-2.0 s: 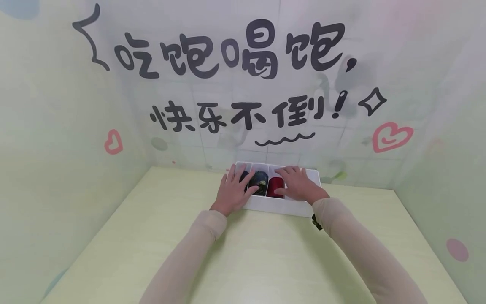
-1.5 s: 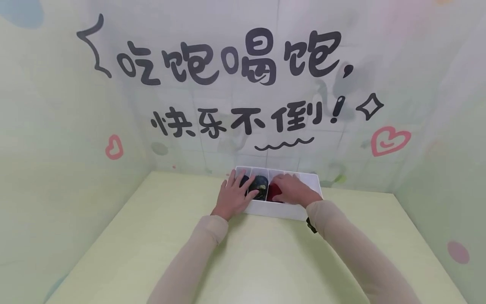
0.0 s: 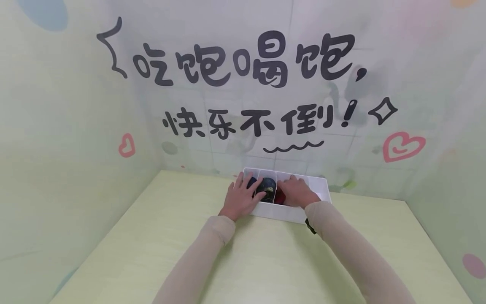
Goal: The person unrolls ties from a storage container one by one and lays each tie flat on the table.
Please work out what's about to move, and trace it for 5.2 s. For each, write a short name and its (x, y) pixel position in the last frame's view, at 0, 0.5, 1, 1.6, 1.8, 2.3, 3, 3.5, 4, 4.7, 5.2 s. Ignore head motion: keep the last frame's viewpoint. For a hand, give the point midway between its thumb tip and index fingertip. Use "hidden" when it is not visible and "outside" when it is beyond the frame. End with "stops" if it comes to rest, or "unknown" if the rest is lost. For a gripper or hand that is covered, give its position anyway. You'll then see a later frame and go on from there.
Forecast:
red tie: (279, 197) (281, 195) (282, 192) (284, 187) (285, 182) (291, 180) (290, 197) (286, 216) (280, 231) (278, 235) (278, 236)
right hand: (275, 197) (277, 193) (276, 192) (278, 187) (279, 182) (284, 179) (284, 196) (280, 215) (274, 229) (273, 234) (273, 236)

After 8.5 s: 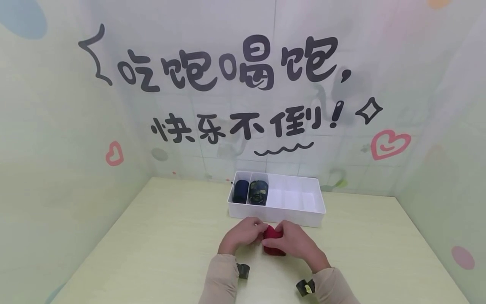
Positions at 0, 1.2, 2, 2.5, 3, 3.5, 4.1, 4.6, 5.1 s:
left hand: (259, 230) (254, 239) (253, 237) (253, 237) (255, 237) (253, 237) (243, 234) (236, 231) (234, 231)
right hand: (263, 238) (270, 236) (271, 240) (263, 238) (264, 244) (270, 244) (266, 241) (272, 240) (273, 240)

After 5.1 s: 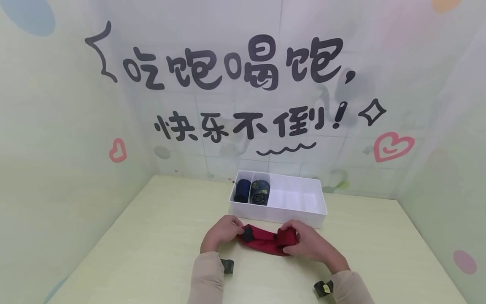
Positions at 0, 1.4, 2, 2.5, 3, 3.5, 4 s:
red tie: (267, 241) (269, 242) (270, 242) (274, 243) (278, 243) stops
right hand: (275, 239) (281, 241) (284, 237) (291, 238) (302, 240) stops

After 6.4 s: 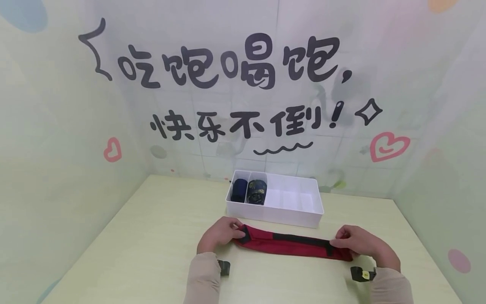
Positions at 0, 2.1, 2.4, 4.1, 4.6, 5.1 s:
left hand: (237, 232) (234, 229) (228, 227) unknown

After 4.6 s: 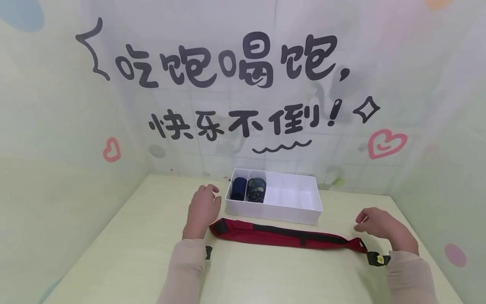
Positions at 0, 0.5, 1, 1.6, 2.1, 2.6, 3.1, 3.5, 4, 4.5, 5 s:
dark floral patterned tie: (256, 190) (256, 190) (256, 190) (256, 190) (254, 190) (253, 190) (253, 191) (254, 185) (256, 175) (258, 176) (271, 192)
left hand: (212, 194) (226, 187) (234, 185) stops
right hand: (349, 226) (316, 206) (285, 196) (261, 190) (248, 189) (247, 189) (247, 190) (244, 183) (248, 172) (253, 171) (264, 188)

